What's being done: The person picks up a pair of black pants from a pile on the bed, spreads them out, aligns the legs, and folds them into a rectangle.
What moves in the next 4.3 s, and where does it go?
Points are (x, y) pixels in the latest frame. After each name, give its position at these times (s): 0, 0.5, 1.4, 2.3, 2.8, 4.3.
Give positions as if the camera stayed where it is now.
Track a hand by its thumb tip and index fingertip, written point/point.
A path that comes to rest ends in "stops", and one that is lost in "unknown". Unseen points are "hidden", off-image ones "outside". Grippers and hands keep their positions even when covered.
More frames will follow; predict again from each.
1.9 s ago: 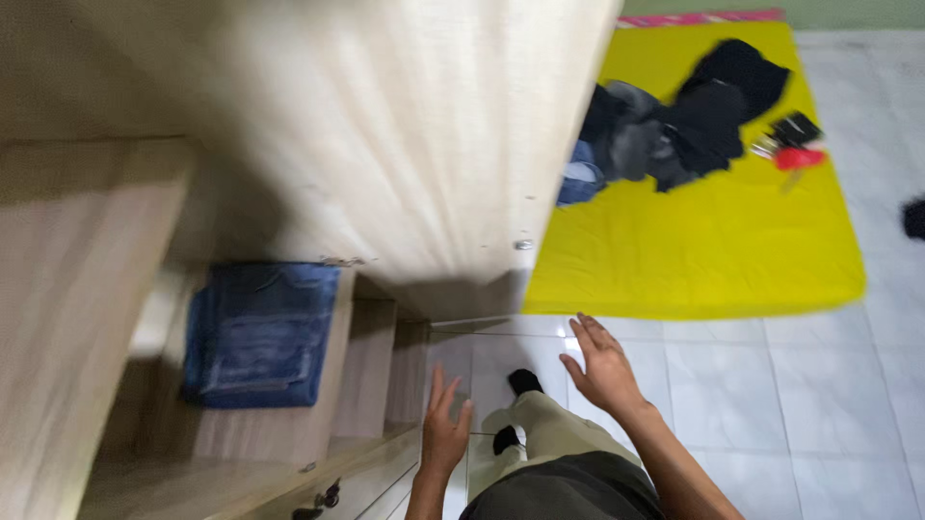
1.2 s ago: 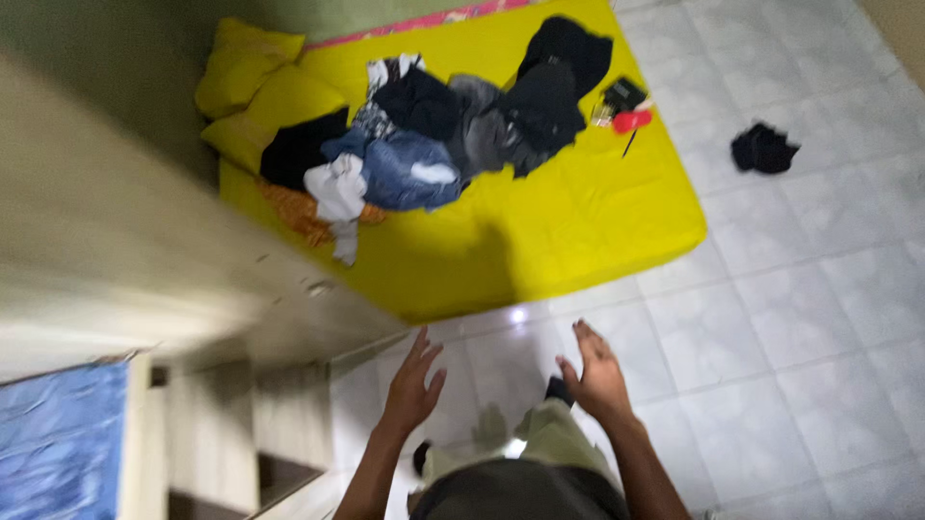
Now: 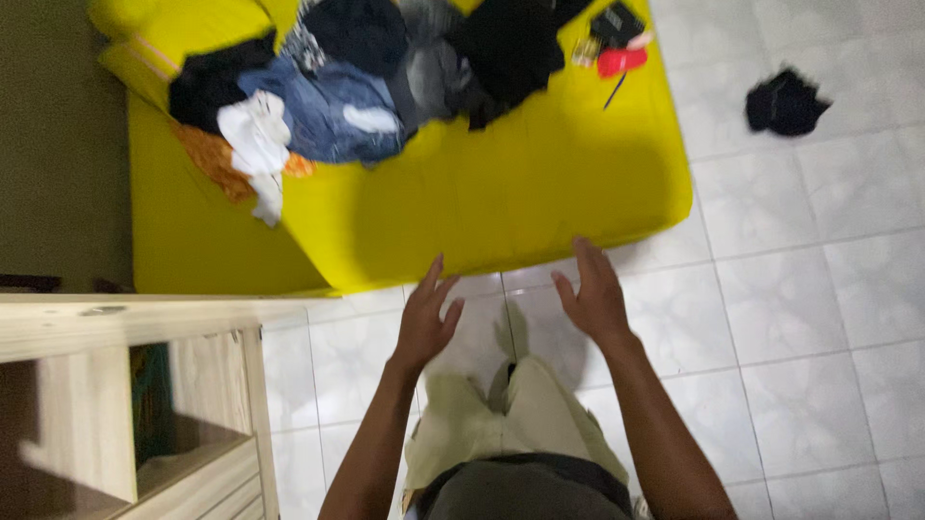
black pants: (509, 51) (509, 51) (509, 51) (523, 4) (507, 82) (499, 169)
left hand: (461, 302)/(456, 277) (458, 206)/(454, 186) (454, 126)/(451, 112) (475, 148)/(475, 136) (477, 176)/(465, 167) (420, 260)/(411, 251)
right hand: (557, 274)/(579, 239) (538, 180)/(554, 147) (515, 114)/(523, 91) (505, 107)/(509, 105) (478, 217)/(480, 215) (521, 260)/(519, 246)

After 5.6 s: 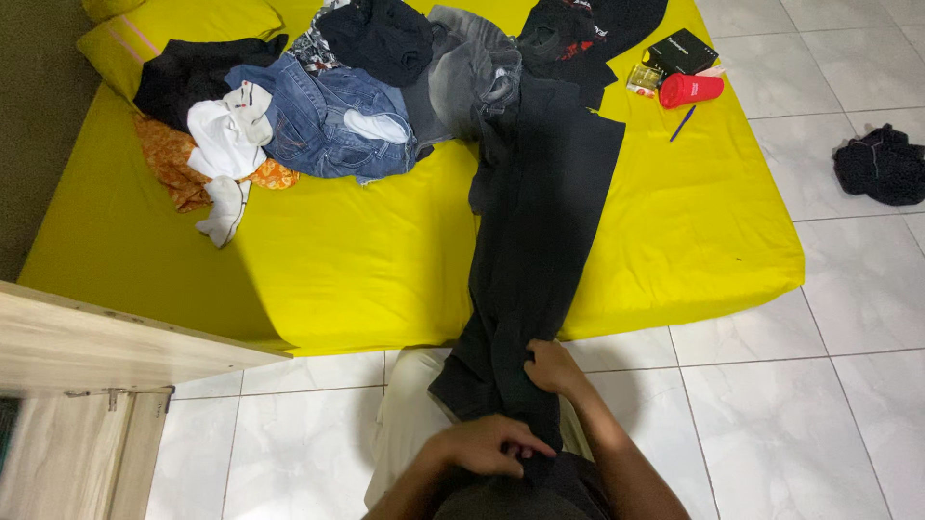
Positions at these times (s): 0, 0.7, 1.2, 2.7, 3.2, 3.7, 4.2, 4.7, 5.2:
black pants: (528, 282) (519, 291) (511, 288) (459, 272) (440, 316) (447, 317) (448, 300) (464, 311) (480, 327)
left hand: (511, 474)/(549, 458) (458, 347)/(464, 342) (525, 463)/(496, 410) (308, 275)/(300, 270) (348, 320)/(340, 318) (363, 323)/(352, 327) (304, 286)/(297, 286) (435, 286)/(424, 280) (452, 318)/(443, 313)
right hand: (525, 366)/(532, 348) (515, 369)/(506, 338) (484, 363)/(487, 351) (651, 275)/(657, 278) (602, 327)/(605, 314) (620, 342)/(652, 333) (611, 345)/(621, 334) (630, 326)/(632, 327) (648, 320)/(651, 320)

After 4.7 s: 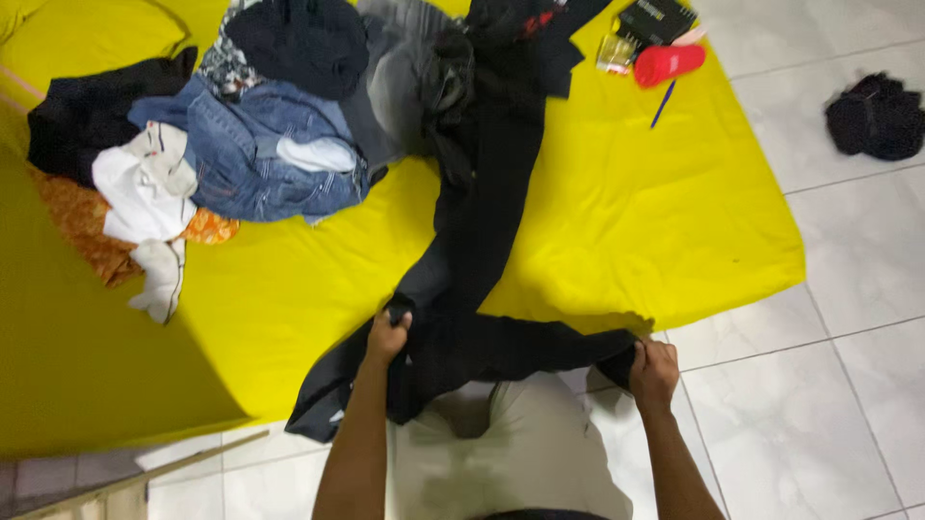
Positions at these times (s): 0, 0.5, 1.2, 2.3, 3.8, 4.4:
black pants: (448, 339) (468, 363) (474, 476) (403, 425) (492, 361) (484, 366)
left hand: (412, 310)/(399, 302) (436, 350)/(425, 339) (344, 455)/(335, 452) outside (481, 377)/(502, 366) (454, 419)/(450, 402)
right hand: (638, 341)/(639, 340) (662, 348)/(663, 344) (708, 355)/(721, 355) (860, 295)/(872, 305) (448, 398)/(454, 373) (471, 401)/(469, 393)

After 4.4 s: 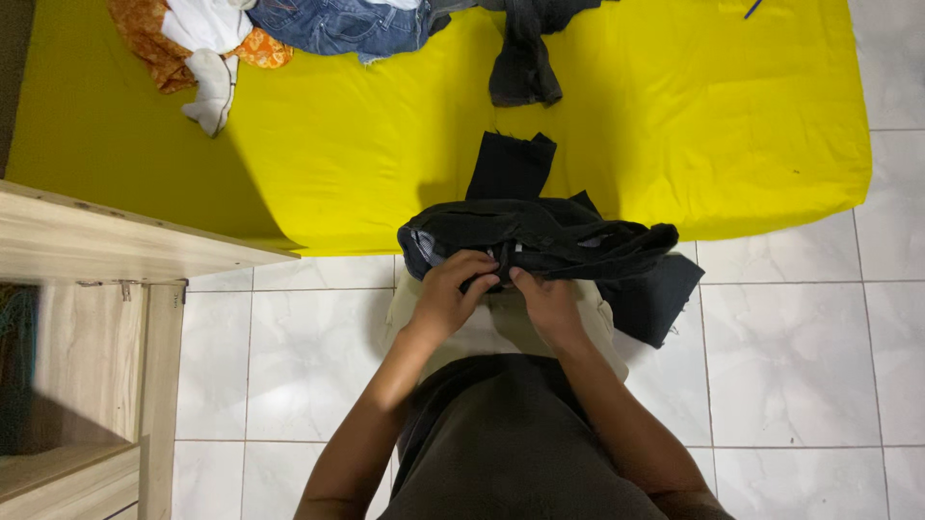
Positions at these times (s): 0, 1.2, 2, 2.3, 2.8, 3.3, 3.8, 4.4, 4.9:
black pants: (535, 234) (530, 223) (540, 235) (539, 235) (537, 228) (539, 221) (540, 224) (541, 214) (533, 220)
left hand: (498, 279)/(496, 262) (536, 292)/(542, 257) (534, 278)/(522, 256) (526, 261)/(516, 251) (490, 236)/(498, 244) (499, 235)/(507, 246) (475, 236)/(494, 237) (467, 238)/(471, 220) (456, 247)/(464, 227)
right hand: (513, 268)/(510, 262) (534, 271)/(525, 268) (520, 269)/(510, 271) (525, 279)/(512, 269) (521, 257)/(515, 261) (515, 260)/(519, 262) (511, 257)/(511, 257) (510, 239)/(507, 237) (509, 250)/(512, 251)

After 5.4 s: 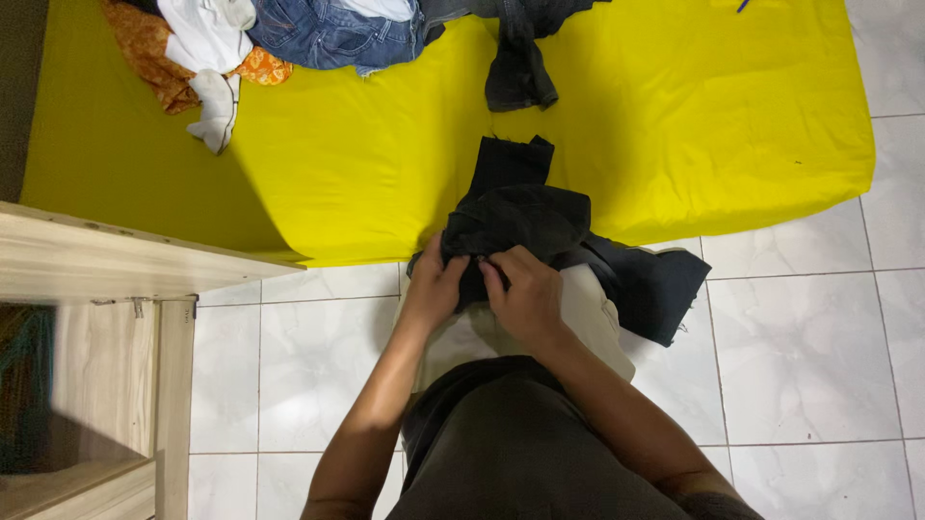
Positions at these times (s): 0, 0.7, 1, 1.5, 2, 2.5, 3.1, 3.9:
black pants: (528, 231) (526, 237) (529, 236) (532, 256) (527, 276) (518, 273) (543, 279) (533, 271)
left hand: (463, 256)/(465, 236) (512, 287)/(502, 236) (505, 290)/(502, 240) (534, 326)/(529, 280) (555, 398)/(537, 385) (526, 322)/(516, 299) (438, 281)/(443, 274) (406, 281)/(413, 262)
right hand: (483, 265)/(489, 260) (520, 282)/(516, 295) (516, 284)/(512, 295) (554, 268)/(547, 271) (535, 330)/(556, 302) (573, 258)/(581, 250) (678, 270)/(678, 256) (635, 282)/(649, 299)

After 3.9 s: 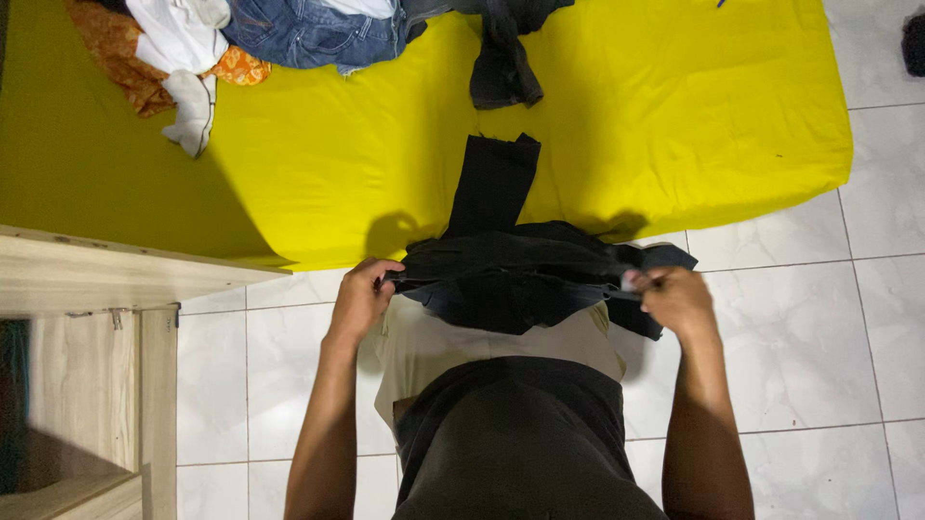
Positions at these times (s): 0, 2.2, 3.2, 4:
black pants: (520, 272) (543, 155) (533, 359) (512, 348)
right hand: (621, 281)/(635, 297) outside (529, 343)/(525, 320) (518, 242)/(497, 235)

